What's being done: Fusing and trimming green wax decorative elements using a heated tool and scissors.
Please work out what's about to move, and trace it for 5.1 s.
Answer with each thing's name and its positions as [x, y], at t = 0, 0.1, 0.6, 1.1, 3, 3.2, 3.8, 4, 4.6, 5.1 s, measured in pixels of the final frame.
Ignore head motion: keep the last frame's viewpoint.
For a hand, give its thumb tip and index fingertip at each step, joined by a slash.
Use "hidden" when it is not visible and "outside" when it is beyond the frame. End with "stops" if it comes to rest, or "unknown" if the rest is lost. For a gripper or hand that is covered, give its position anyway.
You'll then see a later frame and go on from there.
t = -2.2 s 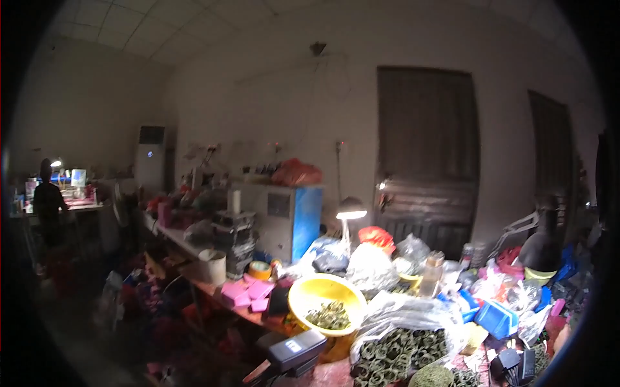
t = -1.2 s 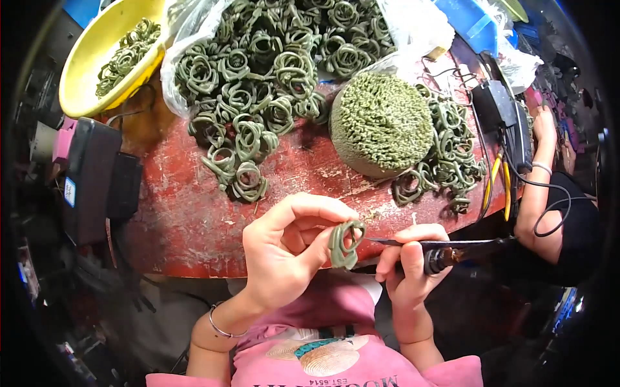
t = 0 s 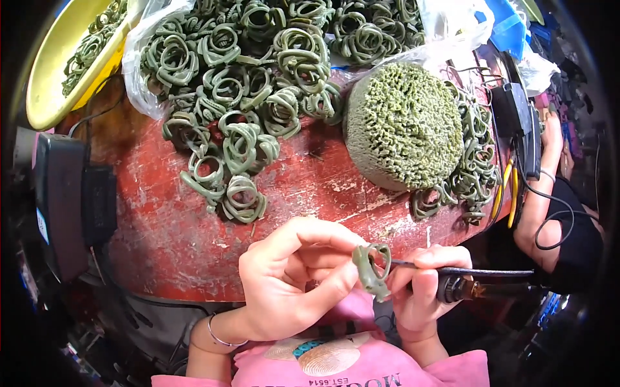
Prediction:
green wax ring ornament: [372, 270] [372, 266] [367, 264] [360, 262] [387, 261] [385, 258] [382, 244] [381, 244] [372, 243] [369, 245]
flat metal trimming blade: [460, 271] [461, 270] [464, 267] [463, 264] [464, 259] [462, 260] [466, 283] [466, 279] [465, 283] [462, 284]
black and brown soldering iron: [473, 288] [476, 288] [482, 288] [479, 284] [486, 278] [484, 278] [482, 307] [483, 303] [477, 306] [472, 307]
left hand: [353, 268]/[344, 238] [357, 265]/[350, 232] [358, 262]/[364, 231] [363, 251]/[358, 232] [359, 259]/[371, 232] [357, 261]/[371, 229] [362, 253]/[372, 228] [361, 256]/[370, 235] [351, 252]/[362, 235] [354, 253]/[363, 235]
right hand: [418, 276]/[413, 263] [420, 272]/[419, 256] [430, 269]/[430, 252] [422, 263]/[424, 246] [439, 260]/[435, 242] [448, 259]/[436, 243] [443, 284]/[440, 255] [444, 279]/[436, 254] [423, 281]/[413, 267] [423, 280]/[409, 265]

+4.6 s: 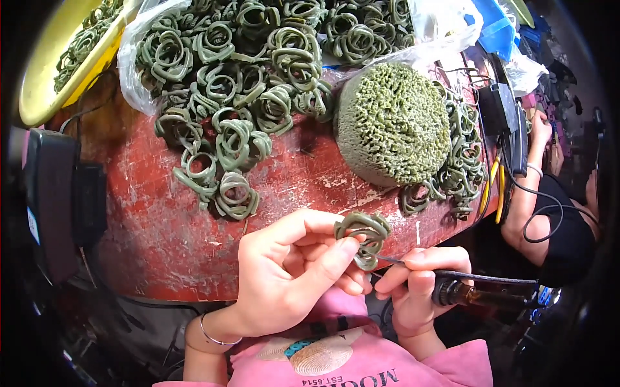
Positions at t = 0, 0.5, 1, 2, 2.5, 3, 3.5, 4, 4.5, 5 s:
left hand: [343, 245]/[353, 230] [346, 246]/[354, 230] [341, 242]/[351, 228] [347, 253]/[352, 227] [351, 254]/[356, 229] [351, 254]/[357, 231] [351, 249]/[357, 231] [354, 251]/[359, 231] [349, 242]/[354, 232] [347, 243]/[354, 229]
right hand: [415, 273]/[404, 259] [414, 271]/[400, 258] [416, 263]/[387, 276] [416, 274]/[402, 266] [415, 282]/[410, 266] [408, 275]/[403, 265] [409, 268]/[402, 257] [426, 269]/[404, 272] [409, 267]/[393, 268] [432, 267]/[420, 251]

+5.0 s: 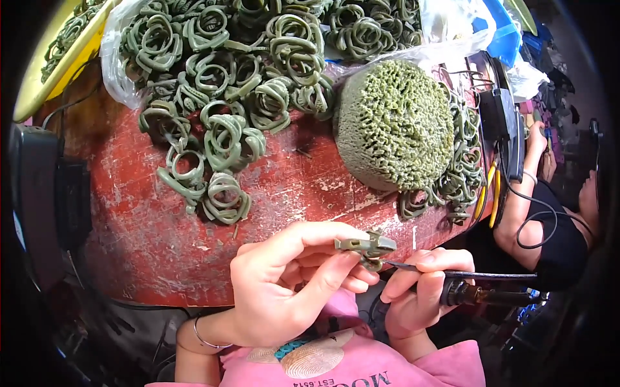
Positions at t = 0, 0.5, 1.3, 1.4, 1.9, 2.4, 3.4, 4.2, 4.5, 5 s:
green wax ring ornament: [367, 248] [355, 260] [369, 248] [370, 248] [371, 249] [371, 246] [383, 270] [383, 257] stops
flat metal trimming blade: [459, 275] [455, 275] [452, 275] [453, 276] [452, 275] [449, 284] [457, 294] [446, 295] [450, 298] [449, 285]
black and brown soldering iron: [475, 295] [471, 295] [465, 294] [465, 295] [464, 294] [457, 305] [455, 312] [450, 317] [454, 318] [459, 309]
left hand: [346, 251]/[353, 236] [359, 261]/[351, 227] [352, 251]/[352, 219] [352, 251]/[353, 220] [352, 251]/[355, 223] [353, 251]/[353, 230] [347, 280]/[359, 279] [357, 273]/[360, 266] [361, 273]/[365, 266] [362, 272]/[357, 261]
right hand: [432, 277]/[419, 259] [421, 278]/[410, 266] [416, 274]/[401, 261] [420, 275]/[407, 261] [416, 277]/[402, 260] [404, 276]/[399, 259] [413, 278]/[408, 263] [402, 271]/[411, 255] [412, 273]/[421, 258] [419, 265]/[425, 248]

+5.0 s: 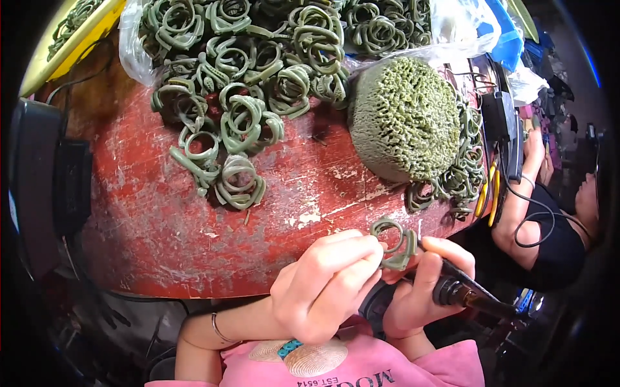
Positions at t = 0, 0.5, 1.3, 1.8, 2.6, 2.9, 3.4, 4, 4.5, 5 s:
green wax ring ornament: [394, 245] hidden hidden hidden [395, 245] [393, 244] [380, 239] [377, 237] [378, 239] [387, 243]
flat metal trimming blade: [457, 274] [458, 285] [459, 287] [455, 282] [457, 284] [453, 282] [467, 276] [468, 266] [465, 262] [459, 235]
black and brown soldering iron: [467, 298] [465, 310] [458, 306] [461, 303] [465, 304] [458, 303] [475, 301] [483, 287] [479, 281] [482, 240]
right hand: [427, 255]/[434, 238] [423, 264]/[426, 251] [416, 262]/[425, 243] [418, 262]/[423, 243] [422, 264]/[426, 246] [417, 261]/[423, 243] [434, 264]/[429, 247] [440, 261]/[437, 244] [437, 255]/[431, 242] [455, 242]/[433, 241]

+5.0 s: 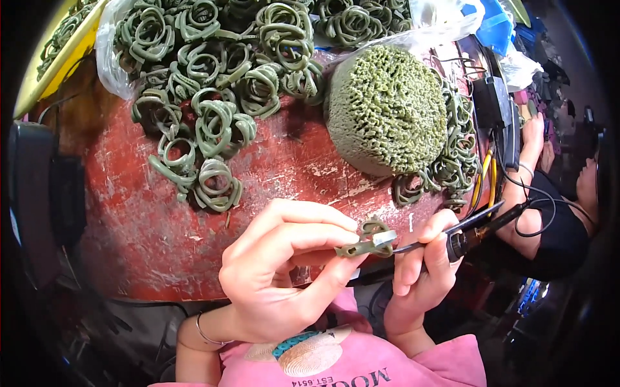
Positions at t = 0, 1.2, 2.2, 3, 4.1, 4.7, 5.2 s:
flat metal trimming blade: [450, 230] [452, 229] [456, 234] [459, 251] [455, 264] [461, 260] [457, 239]
black and brown soldering iron: [475, 235] [477, 236] [480, 244] [478, 270] [465, 284] [478, 282] [483, 248]
left hand: [350, 251]/[343, 235] [354, 253]/[350, 237] [355, 256]/[351, 241] [352, 251]/[349, 237] [360, 266]/[356, 257] [346, 257]/[336, 259] [352, 253]/[336, 244]
right hand: [445, 238]/[423, 238] [446, 239]/[427, 239] [441, 250]/[421, 248] [442, 259]/[426, 245] [415, 247]/[416, 236] [439, 253]/[430, 238] [450, 244]/[429, 237]

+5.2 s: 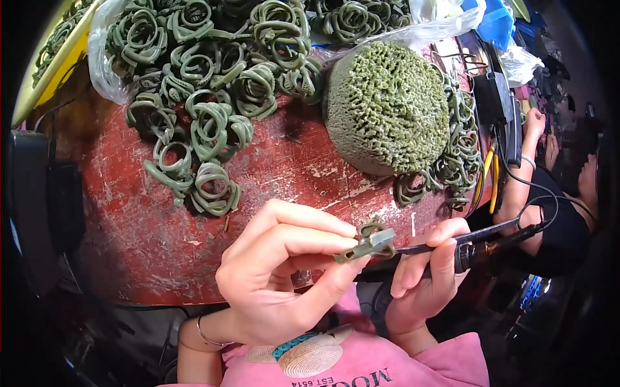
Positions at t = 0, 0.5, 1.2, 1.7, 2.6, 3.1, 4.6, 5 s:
green wax ring ornament: [368, 244] [371, 247] [367, 246] [369, 247] [369, 242] [366, 240] [367, 254] [364, 256]
flat metal trimming blade: [460, 239] [461, 235] [461, 266] [458, 280] [456, 267] [455, 266] [460, 290] [459, 294]
black and brown soldering iron: [486, 249] [481, 248] [478, 284] [478, 302] [477, 285] [474, 284] [461, 307] [459, 311]
left hand: [353, 255]/[337, 247] [355, 257]/[345, 245] [352, 261]/[344, 247] [353, 265]/[345, 255] [356, 260]/[347, 251] [355, 259]/[346, 249] [351, 270]/[348, 256] [348, 272]/[343, 256]
right hand: [454, 245]/[432, 237] [440, 243]/[419, 243] [443, 273]/[433, 252] [440, 291]/[439, 262] [442, 271]/[434, 255] [436, 272]/[430, 256] [414, 292]/[414, 270] [411, 299]/[416, 271]

